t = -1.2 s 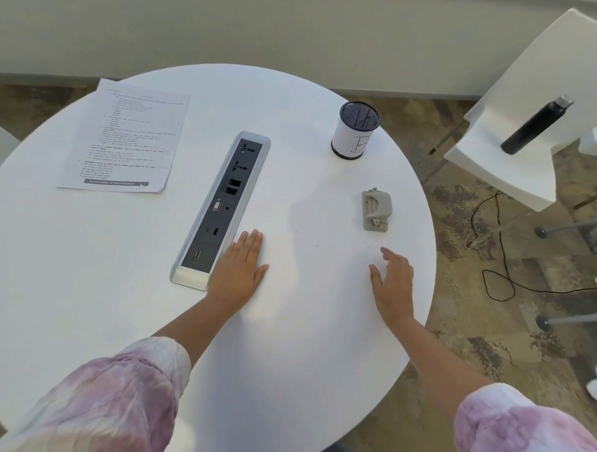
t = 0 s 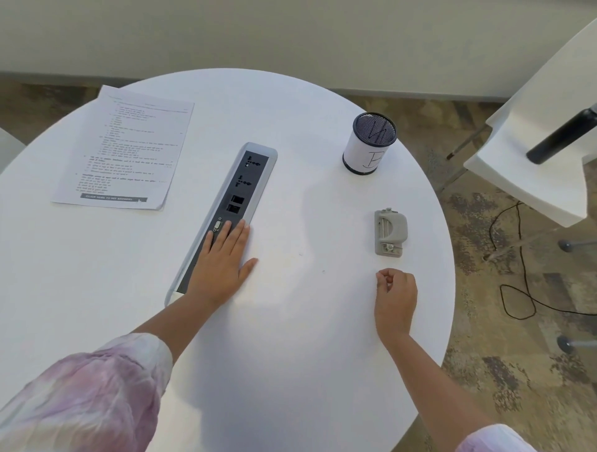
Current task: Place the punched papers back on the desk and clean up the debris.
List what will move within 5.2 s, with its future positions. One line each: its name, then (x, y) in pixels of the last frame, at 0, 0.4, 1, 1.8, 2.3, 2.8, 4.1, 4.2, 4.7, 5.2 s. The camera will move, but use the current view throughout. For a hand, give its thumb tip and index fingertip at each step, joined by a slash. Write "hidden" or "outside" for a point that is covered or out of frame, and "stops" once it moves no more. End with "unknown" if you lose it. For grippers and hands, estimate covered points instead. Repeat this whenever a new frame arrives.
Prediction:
tiny white paper punch scrap: (381, 272) (383, 268) (379, 273) (373, 280) (380, 162) (384, 118) hidden hidden hidden hidden
tiny white paper punch scrap: hidden hidden hidden hidden hidden hidden (323, 271) (324, 268) (347, 198) (383, 125)
right hand: (383, 274)/(381, 273) (384, 268)/(379, 272) (380, 274)/(379, 272) (382, 275)/(381, 279) (381, 163)/(374, 170) (390, 117)/(382, 120) (325, 270)/(324, 273) (325, 267)/(324, 271) (346, 197)/(344, 201) (386, 120)/(384, 125)

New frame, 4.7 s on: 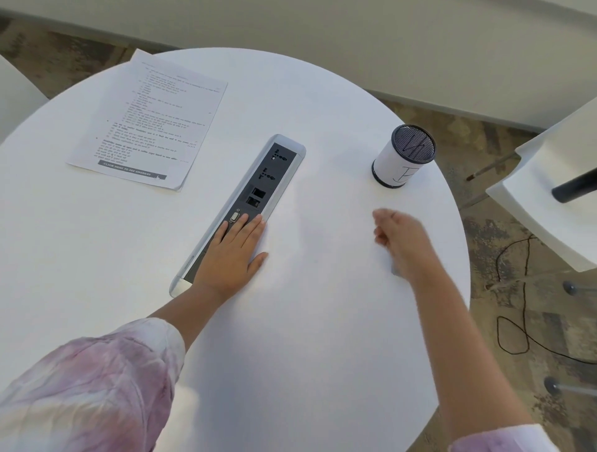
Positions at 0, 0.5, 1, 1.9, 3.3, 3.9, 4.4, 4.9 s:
tiny white paper punch scrap: (376, 213) (424, 141) (420, 147) hidden hidden hidden hidden hidden
tiny white paper punch scrap: (315, 260) (315, 260) (315, 260) (315, 260) (335, 249) (339, 247) (391, 160) hidden
right hand: (374, 211)/(372, 215) (429, 137)/(424, 141) (422, 147)/(420, 145) (327, 253)/(326, 244) (335, 251)/(335, 245) (375, 236)/(338, 244) (435, 157)/(393, 157) (461, 104)/(417, 134)

